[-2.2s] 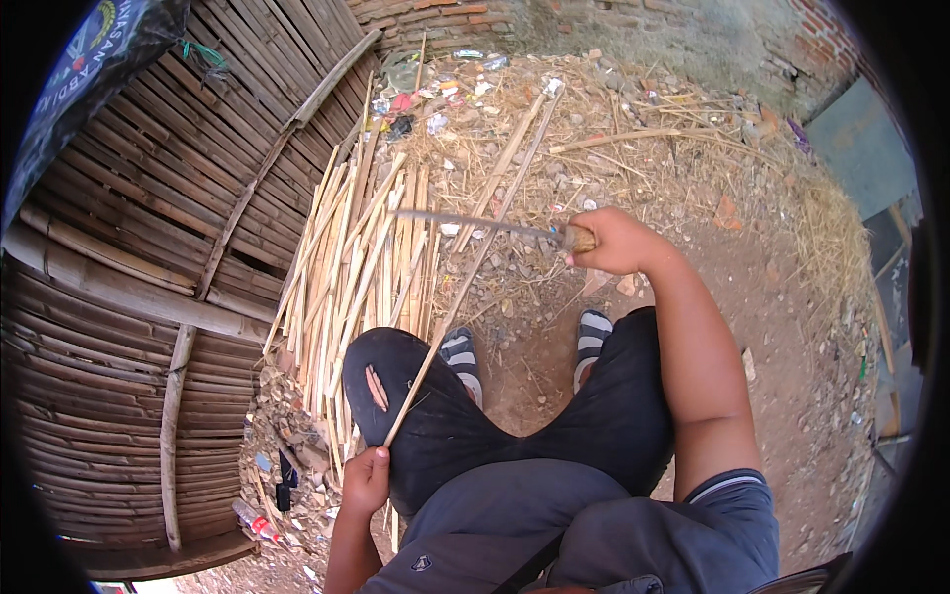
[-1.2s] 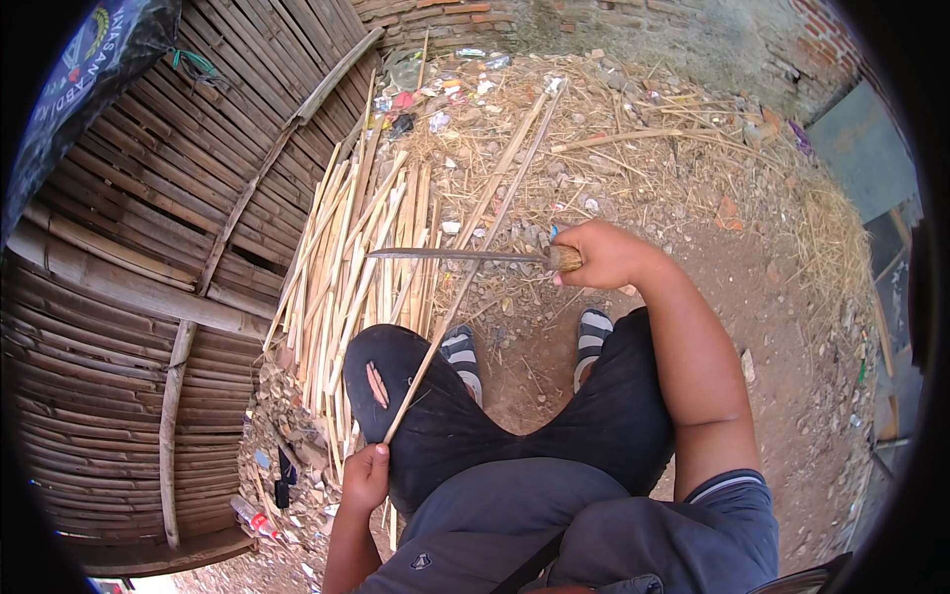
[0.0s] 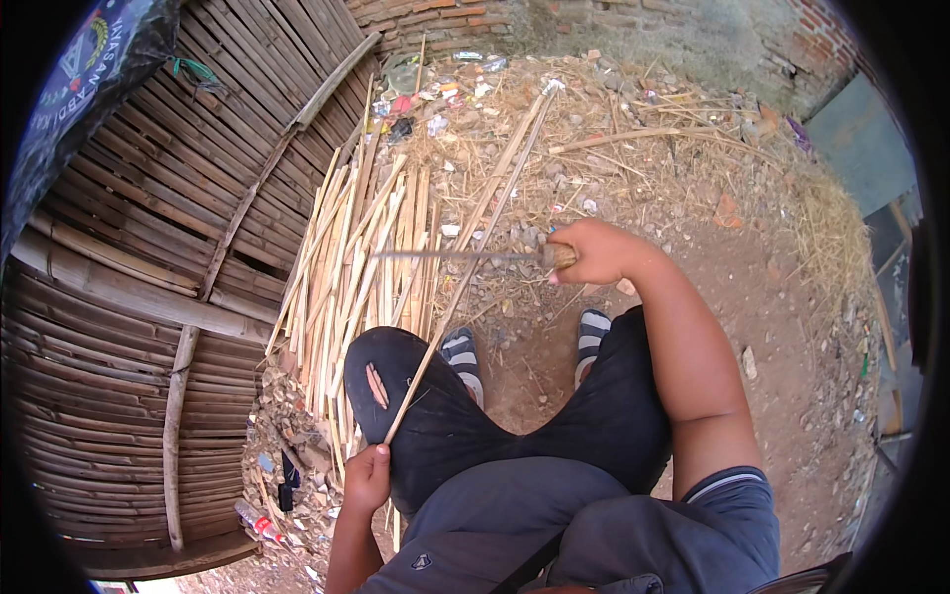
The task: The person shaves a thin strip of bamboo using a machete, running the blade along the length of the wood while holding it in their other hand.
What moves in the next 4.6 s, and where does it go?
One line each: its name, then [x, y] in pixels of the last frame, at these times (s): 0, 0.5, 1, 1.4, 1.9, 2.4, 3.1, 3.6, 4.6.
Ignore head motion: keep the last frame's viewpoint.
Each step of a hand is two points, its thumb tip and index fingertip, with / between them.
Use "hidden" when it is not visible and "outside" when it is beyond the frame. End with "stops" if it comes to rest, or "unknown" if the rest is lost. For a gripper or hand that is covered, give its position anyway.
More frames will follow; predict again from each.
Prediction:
machete with wooden handle: [482, 255] [468, 284] [487, 245] [476, 276] [475, 274] [487, 248] [474, 290] [467, 297] [533, 172]
right hand: [557, 281]/[555, 258] [543, 303]/[544, 277] [557, 280]/[558, 254] [550, 297]/[545, 265] [550, 298]/[549, 267] [561, 282]/[557, 255] [551, 296]/[551, 272] [543, 303]/[545, 281] [588, 229]/[592, 209]

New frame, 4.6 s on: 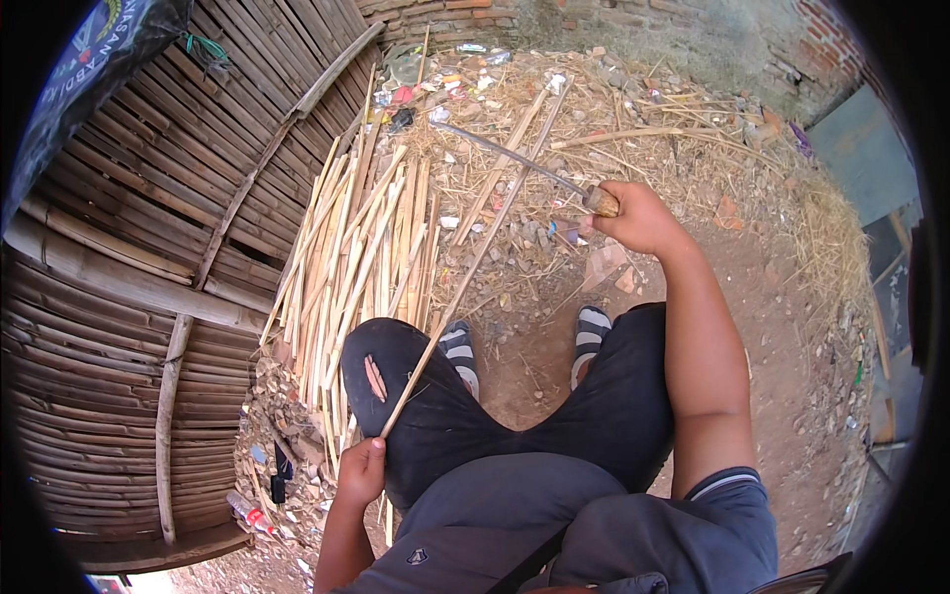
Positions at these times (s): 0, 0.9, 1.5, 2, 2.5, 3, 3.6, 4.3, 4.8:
machete with wooden handle: [534, 166] [480, 245] [511, 196] [516, 200] [478, 264] [498, 220] [527, 182] [530, 180] [528, 190]
right hand: [589, 225]/[593, 206] [554, 277]/[555, 254] [573, 245]/[580, 225] [579, 247]/[582, 227] [558, 282]/[560, 257] [568, 262]/[570, 238] [580, 242]/[582, 219] stops

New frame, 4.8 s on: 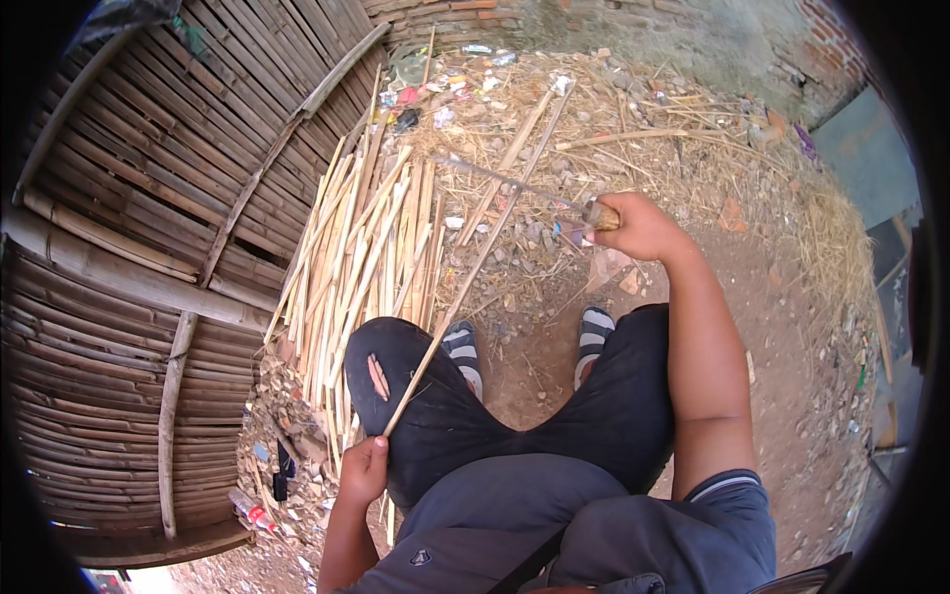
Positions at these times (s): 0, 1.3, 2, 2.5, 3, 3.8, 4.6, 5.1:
machete with wooden handle: [534, 190] [598, 146] [604, 84] [613, 78] [651, 102] [612, 96] [632, 96] [636, 89]
thin bamboo strip: [466, 285] [476, 283] [279, 269] hidden hidden hidden hidden hidden
left hand: [380, 436]/[383, 464] [385, 438]/[387, 462] [264, 323]/[251, 327] [155, 384]/[187, 287] [207, 492]/[228, 459] [118, 400]/[232, 476] [336, 424]/[365, 416] [358, 471]/[383, 454]
right hand: [587, 244]/[592, 223] [620, 198]/[630, 190] [607, 156]/[618, 161] [587, 140]/[596, 147] [606, 133]/[612, 145] [570, 128]/[579, 142] [589, 125]/[594, 136] [595, 124]/[605, 140]

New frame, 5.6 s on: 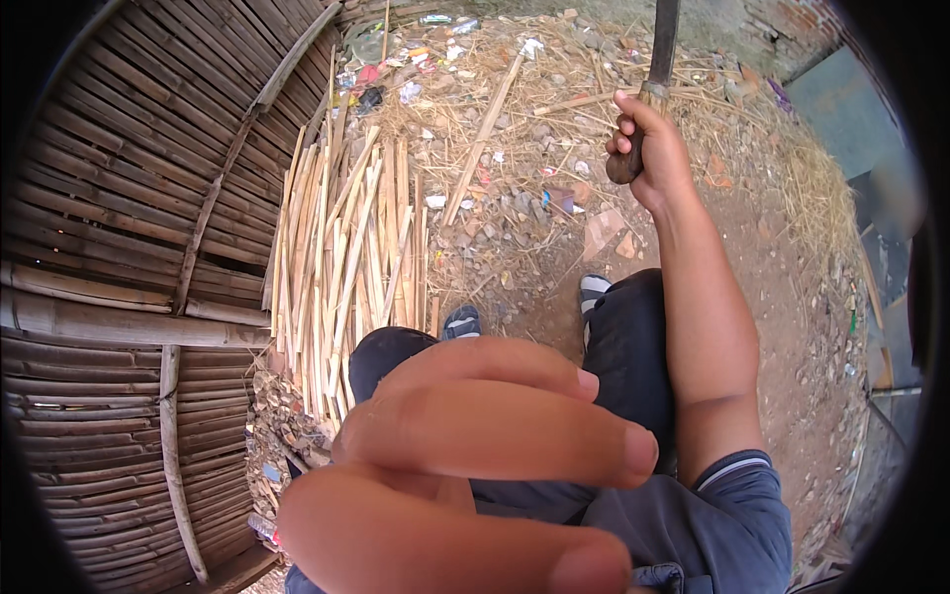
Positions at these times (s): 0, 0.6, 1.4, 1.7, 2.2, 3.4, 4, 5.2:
machete with wooden handle: [661, 62] [677, 70] [718, 90] [733, 106] [723, 107] [637, 78] [448, 105] [554, 74]
wider pale bamboo strip: hidden hidden hidden hidden hidden hidden [344, 151] [456, 138]
left hand: outside/[494, 588] outside [465, 165]/[584, 143] [517, 159]/[569, 159] [401, 245]/[402, 252] [383, 346]/[374, 349] [346, 198]/[331, 203] [429, 197]/[402, 226]
right hand: [618, 95]/[626, 108] [634, 98]/[641, 110] [682, 126]/[687, 133] [699, 139]/[701, 143] [695, 139]/[693, 142] [611, 120]/[616, 124] [536, 178]/[548, 159] [616, 149]/[630, 128]

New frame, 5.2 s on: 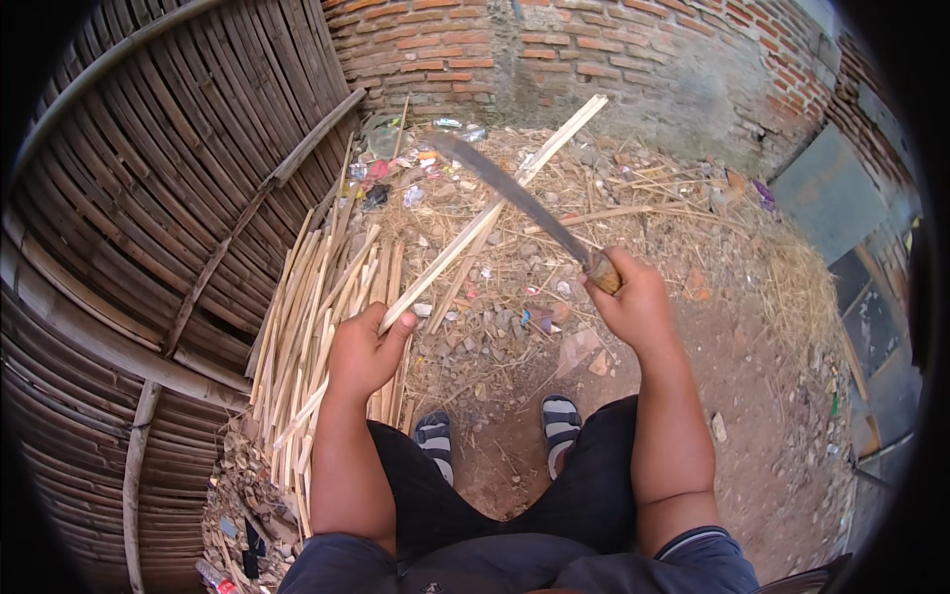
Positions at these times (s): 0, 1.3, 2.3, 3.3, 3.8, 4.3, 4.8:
machete with wooden handle: [534, 211] [543, 211] [615, 195] [547, 201] [498, 245] [476, 290] [496, 275]
wider pale bamboo strip: [441, 264] [449, 265] [451, 272] [449, 267] [451, 273] [464, 286] [462, 299]
left hand: [411, 316]/[385, 337] [411, 312]/[392, 341] [415, 313]/[395, 340] [412, 311]/[390, 340] [421, 312]/[392, 337] [434, 334]/[407, 339] [427, 328]/[411, 339]
right hand: [583, 283]/[597, 263] [573, 288]/[582, 282] [599, 271]/[613, 273] [581, 285]/[597, 279] [570, 299]/[583, 276] [562, 327]/[565, 301] [574, 319]/[580, 298]

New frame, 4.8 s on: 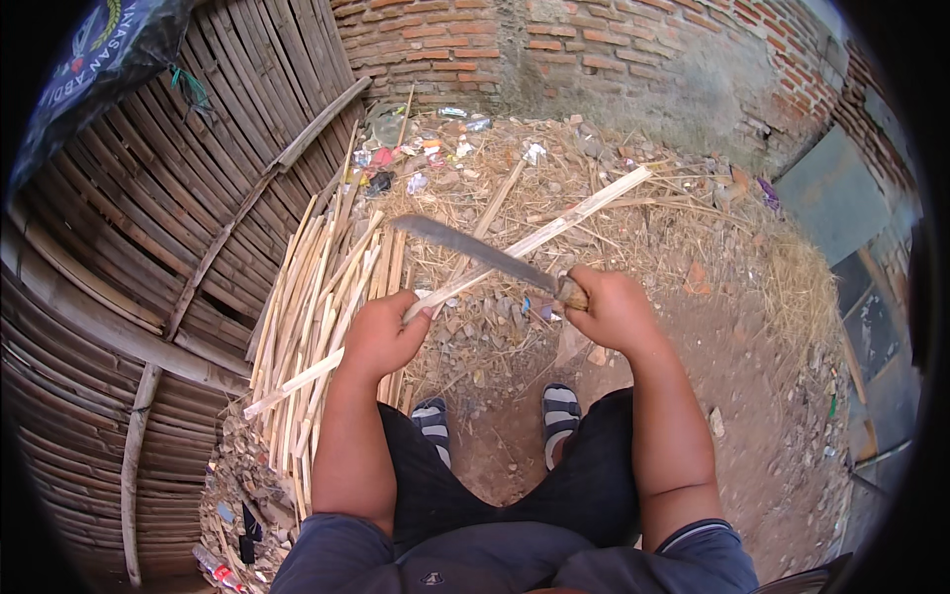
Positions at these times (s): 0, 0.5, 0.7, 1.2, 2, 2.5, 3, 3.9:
machete with wooden handle: [497, 260] [514, 234] [493, 260] [480, 275] [539, 216] [475, 276] [500, 252] [513, 233]
left hand: [427, 311]/[411, 321] [419, 310]/[413, 314] [414, 309]/[411, 316] [414, 308]/[409, 316] [407, 307]/[403, 315] [410, 308]/[405, 316] stops
right hand: [575, 305]/[581, 284] [585, 295]/[593, 278] [575, 302]/[580, 284] [569, 308]/[573, 291] [592, 285]/[598, 269] [560, 309]/[567, 295] [570, 302]/[580, 286] [579, 289]/[586, 275]

